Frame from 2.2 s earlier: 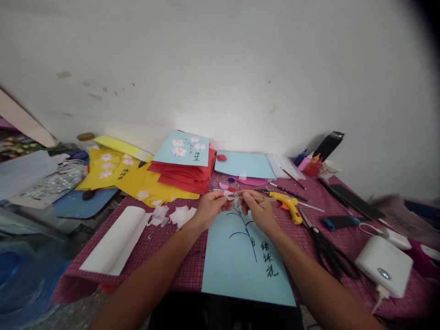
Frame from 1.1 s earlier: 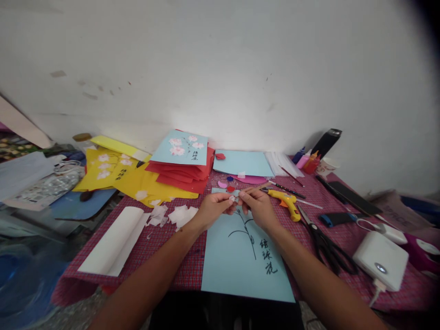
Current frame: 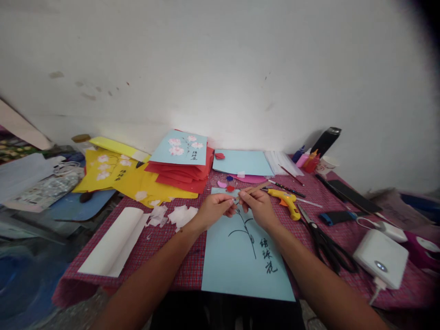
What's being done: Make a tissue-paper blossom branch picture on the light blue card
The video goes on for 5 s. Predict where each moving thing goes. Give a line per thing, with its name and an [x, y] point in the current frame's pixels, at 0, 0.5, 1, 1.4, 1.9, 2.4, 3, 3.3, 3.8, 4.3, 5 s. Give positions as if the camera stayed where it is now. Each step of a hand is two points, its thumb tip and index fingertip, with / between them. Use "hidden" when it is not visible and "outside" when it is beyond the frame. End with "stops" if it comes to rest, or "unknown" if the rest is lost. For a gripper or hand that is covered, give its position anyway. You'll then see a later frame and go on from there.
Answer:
thin wooden stick tool: [252, 191] [252, 190] [262, 186] [263, 185] [257, 188] [258, 188] [257, 188] stops
pale pink tissue piece: [235, 199] [236, 200] [222, 191] [219, 210] stops
left hand: [235, 201]/[237, 204] [236, 201]/[236, 205] [222, 192]/[224, 192] [210, 201]/[217, 198] [188, 211]/[193, 209] [179, 214]/[192, 210] [175, 219]/[186, 209] [177, 216]/[186, 211] [180, 218]/[188, 212] [181, 212]/[190, 207] [180, 219]/[184, 215]
right hand: [242, 192]/[242, 201] [243, 191]/[243, 201] [255, 184]/[254, 191] [255, 184]/[254, 193] [249, 187]/[249, 197] stops

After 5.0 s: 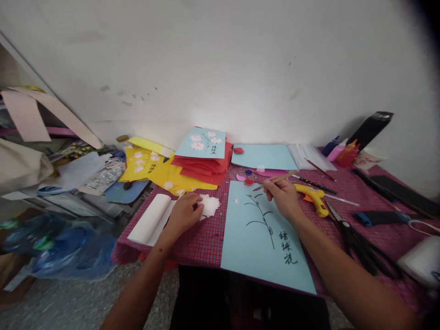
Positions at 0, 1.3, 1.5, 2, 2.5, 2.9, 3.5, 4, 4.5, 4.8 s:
thin wooden stick tool: [274, 182] [271, 185] [272, 185] [266, 195] [253, 203] [253, 200] [258, 196] stops
pale pink tissue piece: [202, 201] [227, 197] [236, 197] [240, 201] stops
pale pink tissue piece: [202, 201] [228, 198] [236, 198] [240, 201] [243, 198] stops
left hand: [201, 206]/[204, 202] [226, 193]/[225, 192] [236, 193]/[233, 190] [241, 198]/[237, 193] [243, 197]/[240, 195] [243, 197]/[240, 195] [243, 199]/[240, 194] stops
right hand: [266, 181]/[266, 188] [264, 184]/[263, 188] [264, 184]/[262, 186] [253, 193]/[252, 191] [242, 206]/[245, 200] [244, 202]/[247, 199] [248, 198]/[253, 195] [247, 199]/[252, 196] [246, 200]/[249, 198] [248, 198]/[252, 195]

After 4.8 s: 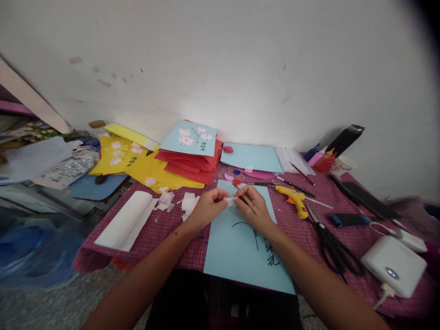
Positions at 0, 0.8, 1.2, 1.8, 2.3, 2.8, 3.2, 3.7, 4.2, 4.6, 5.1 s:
thin wooden stick tool: [245, 199] [256, 196] [234, 209] [257, 189] [252, 194] stops
pale pink tissue piece: [229, 201] [226, 196] [216, 186] [223, 193] [222, 194] [224, 195] [225, 194] [226, 193] [227, 195] [228, 198] [231, 200]
pale pink tissue piece: [232, 201] [239, 192] [223, 215] [219, 217] stops
left hand: [229, 202]/[229, 197] [225, 200]/[228, 196] [215, 188]/[215, 187] [224, 195]/[224, 196] [226, 194]/[225, 195] [227, 200]/[229, 197] [227, 198]/[229, 195] [227, 196]/[229, 193] [229, 198]/[229, 196] [231, 200]/[230, 199] [232, 202]/[233, 202]
right hand: [236, 200]/[240, 197] [244, 192]/[249, 190] [229, 214]/[230, 212] [251, 188]/[242, 184] [247, 191]/[245, 193] [242, 194]/[241, 196] [243, 193]/[241, 195] [243, 191]/[242, 194] [243, 191]/[241, 195] [241, 196]/[239, 192] [240, 197]/[238, 194]

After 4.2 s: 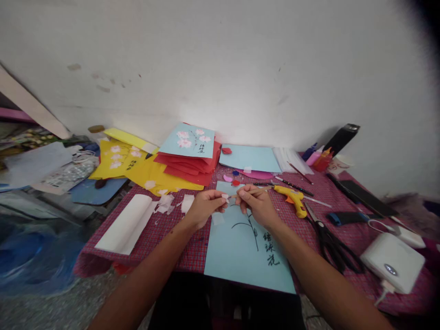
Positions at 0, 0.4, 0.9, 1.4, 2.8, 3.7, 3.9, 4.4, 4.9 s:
thin wooden stick tool: [250, 193] [249, 192] [248, 193] [250, 192] [250, 192] [235, 210] [235, 210] [236, 211] [247, 199]
pale pink tissue piece: [218, 219] [218, 219] [218, 219] [218, 219] [218, 219] [218, 219] [218, 219] [220, 216] [222, 202]
left hand: [228, 199]/[227, 197] [230, 201]/[229, 200] [231, 203]/[232, 203] [230, 202]/[231, 200] [213, 200]/[220, 199] [214, 216]/[214, 220] [216, 215]/[216, 217] [214, 215]/[213, 215] [219, 203]/[216, 205]
right hand: [241, 192]/[240, 196] [240, 197]/[238, 193] [239, 198]/[237, 194] [239, 192]/[240, 200] [240, 191]/[242, 199] [228, 216]/[228, 218] [229, 216]/[229, 217] [230, 216]/[229, 218] [240, 200]/[241, 204]

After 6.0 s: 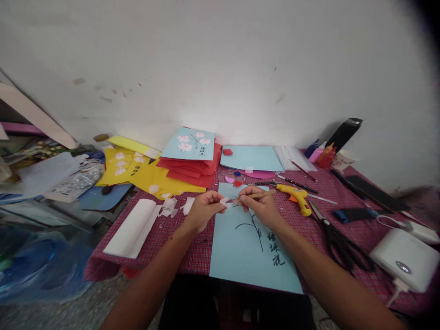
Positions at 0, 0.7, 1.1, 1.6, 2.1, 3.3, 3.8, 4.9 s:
pale pink tissue piece: hidden hidden hidden hidden hidden hidden [190, 206] [227, 199]
left hand: [227, 205]/[224, 200] [229, 203]/[228, 201] [231, 204]/[229, 204] [230, 205]/[229, 204] [222, 202]/[225, 201] [189, 209]/[187, 216] [188, 210]/[189, 214] [230, 199]/[230, 198]
right hand: [241, 196]/[241, 198] [240, 196]/[237, 197] [238, 198]/[237, 202] [236, 198]/[237, 206] [245, 190]/[244, 196] [240, 192]/[242, 199] [240, 192]/[242, 199] [243, 191]/[244, 194]

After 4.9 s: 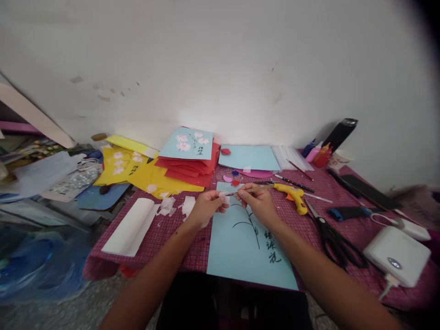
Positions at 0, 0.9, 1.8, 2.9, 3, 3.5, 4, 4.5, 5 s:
pale pink tissue piece: [225, 198] [228, 200] [231, 201] [231, 200] [231, 200] [223, 199] [220, 211] stops
left hand: [227, 198]/[228, 197] [228, 199]/[230, 195] [231, 203]/[234, 202] [231, 204]/[236, 205] [231, 204]/[236, 204] [223, 201]/[227, 197] [191, 199]/[194, 195] [186, 211]/[189, 213] [188, 210]/[185, 218]
right hand: [240, 190]/[241, 193] [240, 190]/[239, 191] [238, 195]/[237, 198] [235, 195]/[236, 203] [234, 195]/[237, 203] [244, 186]/[245, 195] stops

